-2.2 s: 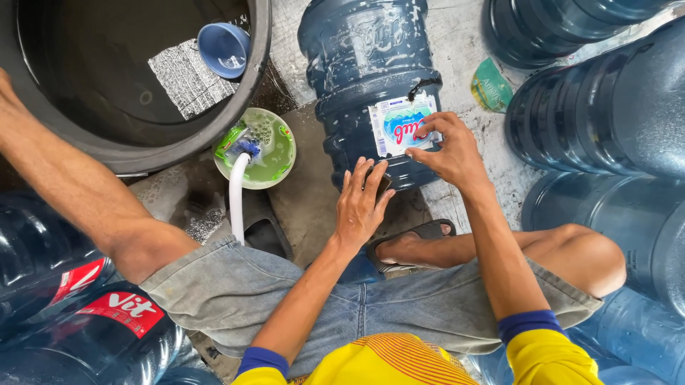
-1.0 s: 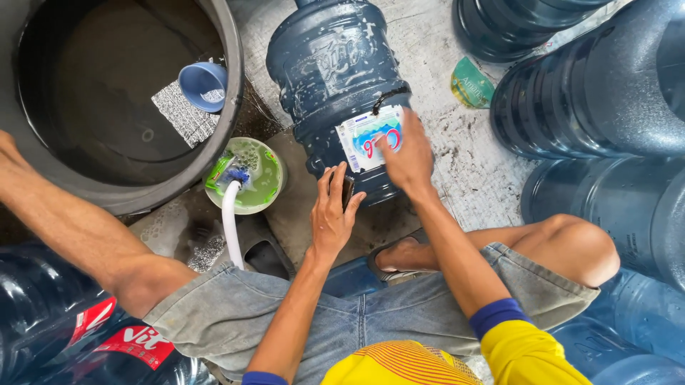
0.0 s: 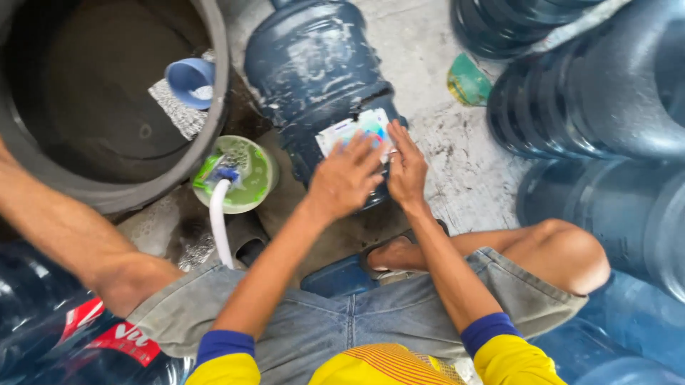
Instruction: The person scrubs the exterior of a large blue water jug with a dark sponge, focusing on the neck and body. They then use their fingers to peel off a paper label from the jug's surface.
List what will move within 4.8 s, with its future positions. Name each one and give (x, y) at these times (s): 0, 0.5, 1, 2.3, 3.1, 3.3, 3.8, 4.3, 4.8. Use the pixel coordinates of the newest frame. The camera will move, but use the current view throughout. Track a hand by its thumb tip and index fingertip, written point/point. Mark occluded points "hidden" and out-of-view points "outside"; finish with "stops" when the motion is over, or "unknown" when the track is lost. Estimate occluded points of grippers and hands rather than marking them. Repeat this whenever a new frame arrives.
large blue water jug with Club label: (323, 102) (328, 97) (337, 100) (340, 104) (316, 102) (318, 100) (314, 104) (314, 106) (333, 99)
dark scrub brush with white bristles: hidden hidden hidden (364, 123) (351, 113) (348, 111) (339, 158) (326, 140) (322, 151)
left hand: (369, 159)/(371, 131) (379, 151)/(379, 114) (380, 151)/(381, 117) (375, 146)/(380, 115) (383, 138)/(388, 109) (361, 142)/(365, 107) (351, 175)/(352, 146) (339, 150)/(326, 122) (332, 160)/(311, 137)
right hand: (390, 144)/(386, 123) (384, 159)/(376, 129) (384, 156)/(380, 130) (394, 158)/(387, 138) (404, 164)/(396, 146) (403, 166)/(394, 149) (404, 161)/(395, 146) (372, 171)/(371, 165) (394, 158)/(416, 145)

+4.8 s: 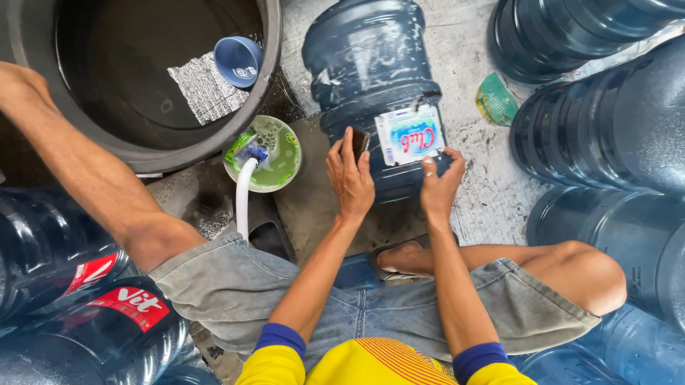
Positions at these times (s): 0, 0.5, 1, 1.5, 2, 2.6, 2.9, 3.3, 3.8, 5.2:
large blue water jug with Club label: (375, 96) (396, 98) (433, 140) stops
dark scrub brush with white bristles: (358, 143) (323, 130) (328, 132) (326, 135) stops
left hand: (365, 153)/(350, 129) (330, 137)/(314, 119) (359, 141)/(314, 114) stops
right hand: (422, 161)/(445, 152) (385, 190)/(398, 179) (381, 186)/(380, 176) (373, 163)/(371, 150) (375, 158)/(371, 149) (375, 164)/(373, 157) (378, 159)/(380, 156) (385, 151)/(387, 149) (377, 159)/(377, 151) (378, 163)/(376, 154)

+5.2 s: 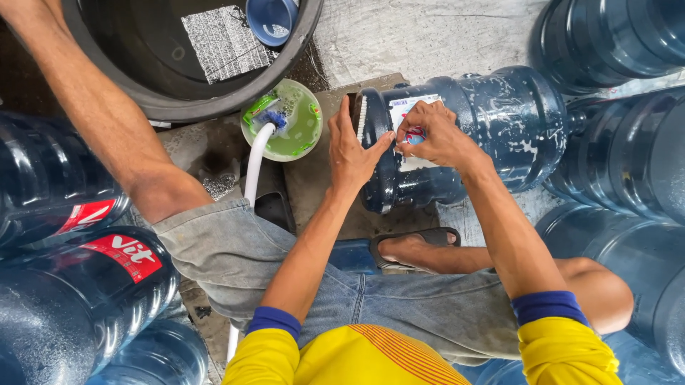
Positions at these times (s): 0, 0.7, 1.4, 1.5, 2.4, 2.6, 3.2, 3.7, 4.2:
left hand: (392, 134)/(342, 95) (392, 134)/(342, 96) (392, 132)/(341, 96) (391, 131)/(342, 96) (365, 129)/(340, 106) (364, 127)/(339, 104) (384, 123)/(342, 98) (382, 117)/(340, 91) (381, 116)/(342, 89)
right hand: (402, 150)/(402, 141) (410, 136)/(407, 136) (406, 123)/(398, 122) (403, 122)/(395, 121) (403, 139)/(401, 142) (404, 143)/(401, 148) (405, 149)/(400, 149) (410, 149)/(400, 143) (408, 147)/(400, 149)

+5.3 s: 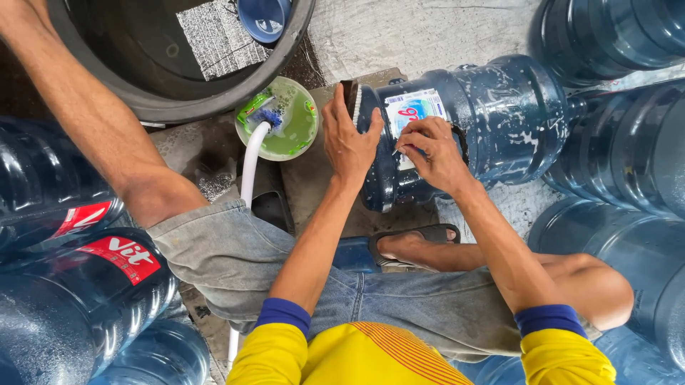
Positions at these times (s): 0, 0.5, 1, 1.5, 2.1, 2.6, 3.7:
dark scrub brush with white bristles: (351, 104) (350, 103) (350, 103) (351, 101) (350, 95) (349, 92) (346, 89)
left hand: (376, 111)/(338, 85) (377, 111)/(337, 85) (377, 110)/(337, 83) (376, 110)/(338, 83) (372, 101)/(336, 77) (371, 99)/(336, 75) (369, 94)/(334, 71)
right hand: (401, 148)/(399, 146) (403, 149)/(396, 145) (407, 150)/(400, 148) (410, 144)/(400, 141) (414, 169)/(406, 172) (406, 182)/(394, 169) (387, 181)/(384, 146)

